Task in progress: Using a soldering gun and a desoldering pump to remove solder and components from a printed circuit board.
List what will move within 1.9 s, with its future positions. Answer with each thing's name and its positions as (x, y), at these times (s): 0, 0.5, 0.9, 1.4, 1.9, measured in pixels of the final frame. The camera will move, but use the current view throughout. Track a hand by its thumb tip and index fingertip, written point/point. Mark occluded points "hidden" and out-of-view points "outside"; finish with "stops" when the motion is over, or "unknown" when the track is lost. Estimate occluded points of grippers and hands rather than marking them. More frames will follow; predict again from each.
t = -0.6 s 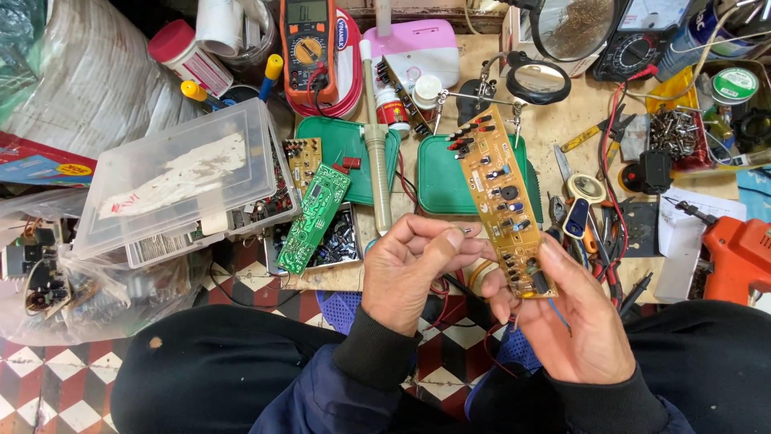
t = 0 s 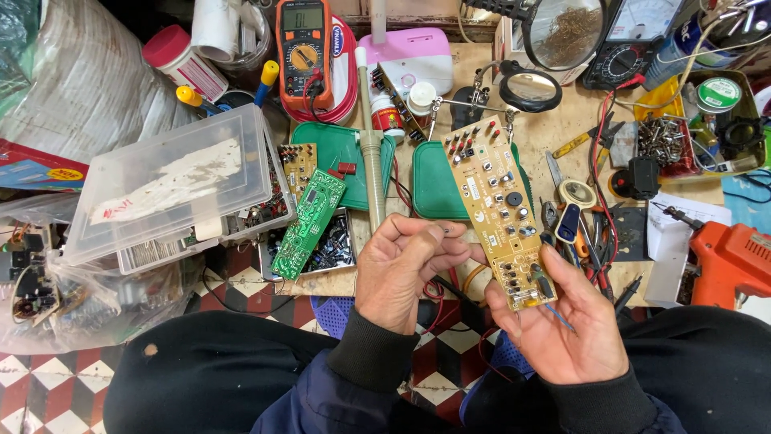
tan and green printed circuit board: (499, 212) (501, 210) (502, 209) (534, 202) (541, 204)
tiny electronic component with wire leads: (447, 231) (452, 235) (451, 236) (462, 243) (459, 242)
left hand: (433, 234)/(428, 232) (435, 240)/(435, 235) (437, 239)/(435, 236) (445, 246)/(448, 245) (446, 246)/(444, 244)
right hand: (553, 256)/(505, 237) (562, 268)/(521, 244) (560, 272)/(519, 245) (538, 284)/(593, 222) (542, 276)/(600, 219)

